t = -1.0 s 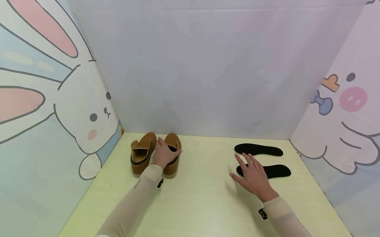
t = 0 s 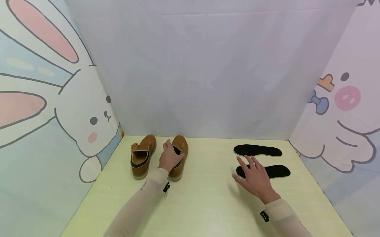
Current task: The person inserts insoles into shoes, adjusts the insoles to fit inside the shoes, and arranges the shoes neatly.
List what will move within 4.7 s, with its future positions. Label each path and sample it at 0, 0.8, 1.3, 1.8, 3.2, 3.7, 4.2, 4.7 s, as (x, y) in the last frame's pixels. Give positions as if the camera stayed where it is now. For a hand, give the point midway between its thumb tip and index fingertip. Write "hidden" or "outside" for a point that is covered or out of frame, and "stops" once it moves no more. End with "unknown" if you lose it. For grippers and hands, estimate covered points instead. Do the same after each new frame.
brown leather shoe: (178, 157) (201, 159) (201, 159) (200, 158) (205, 155) stops
left hand: (176, 147) (200, 149) (195, 144) (184, 153) (174, 158) (179, 159) (200, 157) (200, 163)

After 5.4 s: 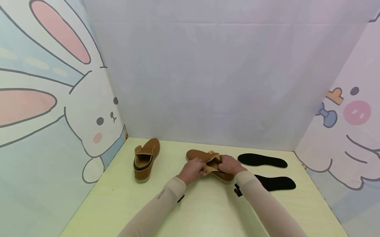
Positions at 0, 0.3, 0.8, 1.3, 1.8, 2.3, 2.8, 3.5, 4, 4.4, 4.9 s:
black insole: (262, 160) (262, 160) (262, 160) (262, 160) (262, 160) (262, 160) (262, 160) (262, 160) (262, 160) (261, 159) (252, 161)
left hand: (206, 176) (207, 175) (211, 168) (208, 165) stops
right hand: (221, 167) (221, 168) (221, 168) (222, 169) (223, 169) (222, 166) (221, 167) (220, 157) (242, 152) (262, 162) (253, 165)

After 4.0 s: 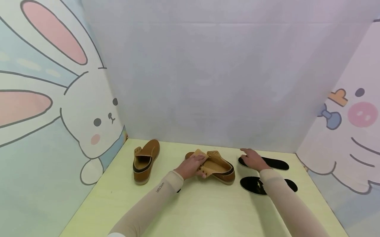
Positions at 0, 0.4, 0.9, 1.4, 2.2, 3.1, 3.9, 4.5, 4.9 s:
black insole: (265, 163) (262, 161) (254, 163) (250, 163) (251, 164) (252, 155) (240, 157) (226, 165) (220, 165)
right hand: (242, 154) (263, 164) (254, 167) (250, 165) (252, 166) (252, 157) (245, 161) (232, 166) (227, 165)

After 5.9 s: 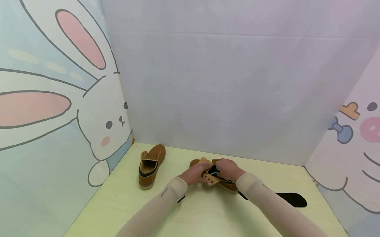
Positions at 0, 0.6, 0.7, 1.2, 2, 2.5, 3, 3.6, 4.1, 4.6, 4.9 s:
right hand: (219, 175) (215, 175) (214, 175) (212, 175) (213, 174) (213, 175) (214, 176) (219, 182) (220, 181) (226, 183) (227, 183)

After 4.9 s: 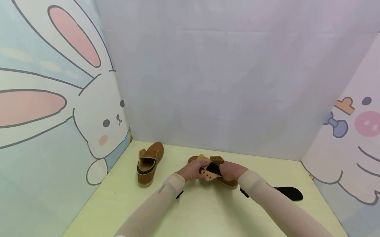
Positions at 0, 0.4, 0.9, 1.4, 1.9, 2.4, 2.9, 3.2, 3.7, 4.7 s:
left hand: (210, 173) (210, 173) (210, 173) (210, 173) (210, 173) (210, 173) (210, 172) (210, 168) (205, 162) (213, 171)
right hand: (225, 179) (227, 179) (228, 180) (224, 179) (224, 177) (224, 179) (221, 172) (223, 158) (224, 165) (227, 166)

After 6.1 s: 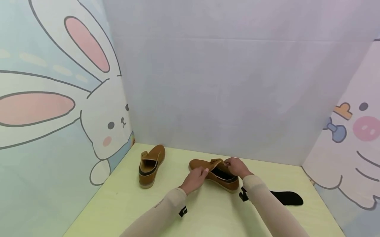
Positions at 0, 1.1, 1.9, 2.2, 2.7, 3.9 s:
brown leather shoe: (214, 174) (215, 174) (209, 175) (204, 175) stops
black insole: (222, 174) (221, 176) (211, 176) (205, 176) (204, 171) (205, 175)
left hand: (208, 176) (213, 174) (203, 167) (204, 166) (205, 168) (202, 170)
right hand: (228, 169) (227, 171) (218, 174) (214, 176) (216, 176) (221, 180)

